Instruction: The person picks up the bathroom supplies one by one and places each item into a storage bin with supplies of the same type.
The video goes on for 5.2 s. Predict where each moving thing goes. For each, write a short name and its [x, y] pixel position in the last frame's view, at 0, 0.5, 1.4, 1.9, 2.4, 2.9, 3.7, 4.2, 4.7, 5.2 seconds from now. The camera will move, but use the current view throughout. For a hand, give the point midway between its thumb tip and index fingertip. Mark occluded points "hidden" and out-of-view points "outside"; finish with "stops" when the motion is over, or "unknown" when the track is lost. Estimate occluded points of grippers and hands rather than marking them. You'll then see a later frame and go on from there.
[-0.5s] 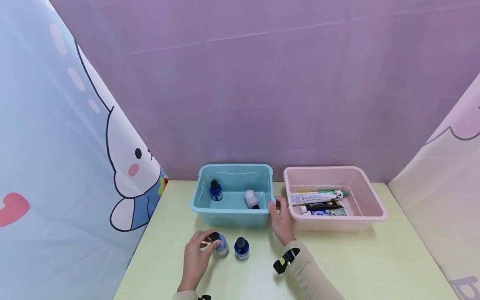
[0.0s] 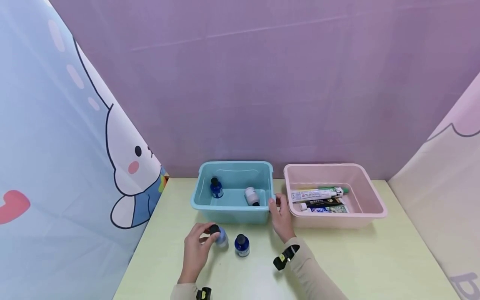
light blue bottle with black cap: [219, 236] [217, 230] [217, 221] [215, 215] [214, 210] [214, 203] [219, 189] [220, 186] stops
left hand: [216, 229] [214, 224] [213, 214] [212, 209] [211, 203] [212, 195] [218, 181] [220, 176] stops

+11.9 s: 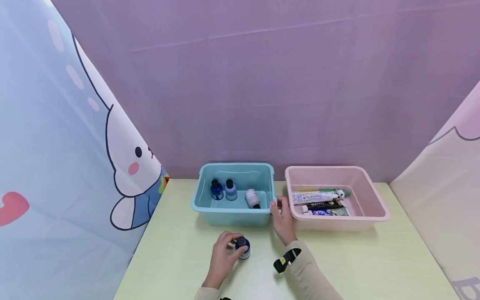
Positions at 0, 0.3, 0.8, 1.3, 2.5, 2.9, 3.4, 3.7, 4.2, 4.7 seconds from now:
dark blue bottle with black cap: [243, 247] [243, 247] [243, 248] [242, 248] [236, 241] [232, 236] [227, 228] [223, 225] [221, 220] [218, 216]
left hand: [244, 241] [244, 241] [244, 242] [243, 243] [236, 233] [232, 228] [225, 221] [220, 217] [218, 212] [215, 207]

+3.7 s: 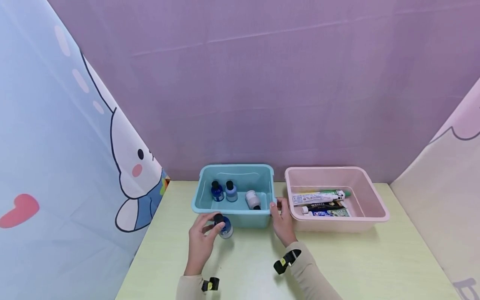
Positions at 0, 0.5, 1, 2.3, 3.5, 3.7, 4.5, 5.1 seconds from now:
dark blue bottle with black cap: [223, 226] [221, 222] [219, 217] [220, 198] [226, 193] stops
left hand: [220, 219] [218, 214] [215, 209] [216, 190] [226, 184] stops

